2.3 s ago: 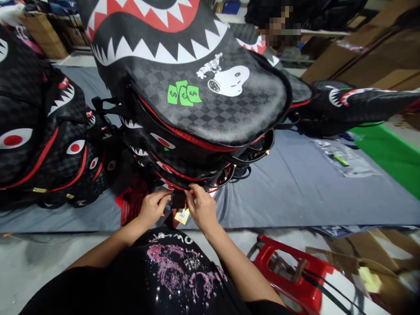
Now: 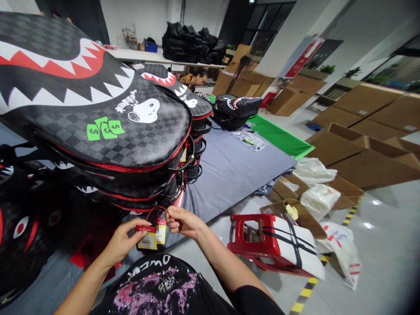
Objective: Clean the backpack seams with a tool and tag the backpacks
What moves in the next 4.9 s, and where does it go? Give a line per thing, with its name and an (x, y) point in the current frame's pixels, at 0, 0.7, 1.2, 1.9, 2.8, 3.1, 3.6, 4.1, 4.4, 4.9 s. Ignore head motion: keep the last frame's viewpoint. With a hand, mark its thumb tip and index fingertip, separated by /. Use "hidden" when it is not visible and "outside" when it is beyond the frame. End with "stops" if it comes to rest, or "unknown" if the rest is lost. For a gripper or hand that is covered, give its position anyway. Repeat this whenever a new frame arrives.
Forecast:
red and yellow hang tag with string: (150, 235) (154, 234) (150, 235) (151, 236) (145, 248) (144, 254) (143, 254) (152, 239) stops
left hand: (146, 230)/(149, 225) (144, 224)/(155, 217) (152, 213)/(155, 211) (154, 214)/(156, 216) (156, 214)/(159, 215) (158, 214)/(160, 213) (158, 213)/(159, 210) (153, 213)/(158, 215) stops
right hand: (169, 212)/(172, 217) (159, 214)/(161, 215) (159, 206)/(160, 208) (159, 207)/(160, 211) stops

